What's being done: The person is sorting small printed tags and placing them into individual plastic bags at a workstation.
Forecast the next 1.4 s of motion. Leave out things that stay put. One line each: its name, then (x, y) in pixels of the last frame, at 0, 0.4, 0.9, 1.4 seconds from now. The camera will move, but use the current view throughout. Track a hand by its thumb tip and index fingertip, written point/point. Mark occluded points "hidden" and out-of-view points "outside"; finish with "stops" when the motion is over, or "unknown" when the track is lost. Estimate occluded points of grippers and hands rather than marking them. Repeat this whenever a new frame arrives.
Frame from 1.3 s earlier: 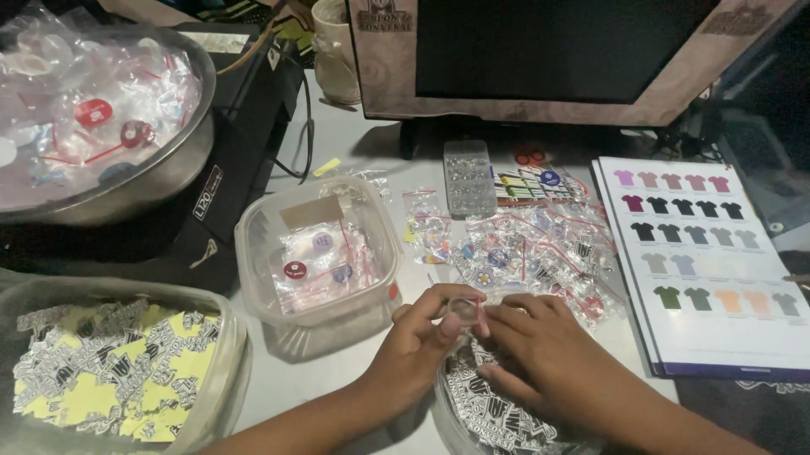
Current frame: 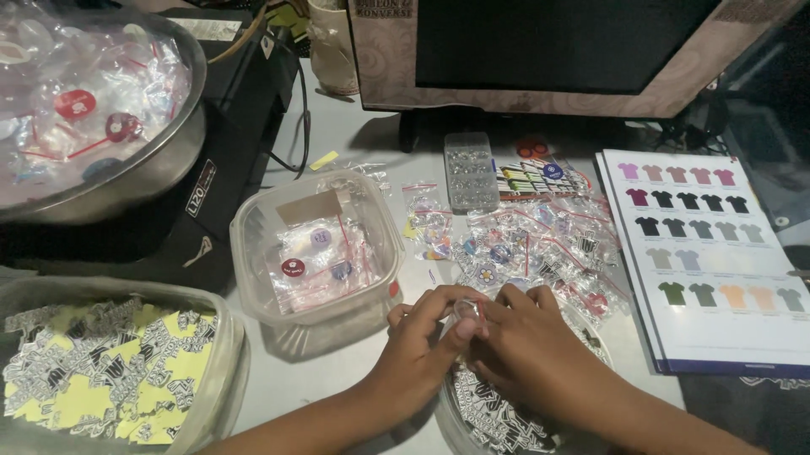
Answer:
small clear zip bag: (463, 316) (464, 317) (465, 329) (470, 331)
left hand: (472, 321)/(483, 302) (470, 322)/(483, 304) (479, 345)/(484, 306) (488, 355)/(486, 308)
right hand: (474, 361)/(468, 333) (476, 364)/(476, 355) (504, 332)/(514, 326) (514, 320)/(501, 320)

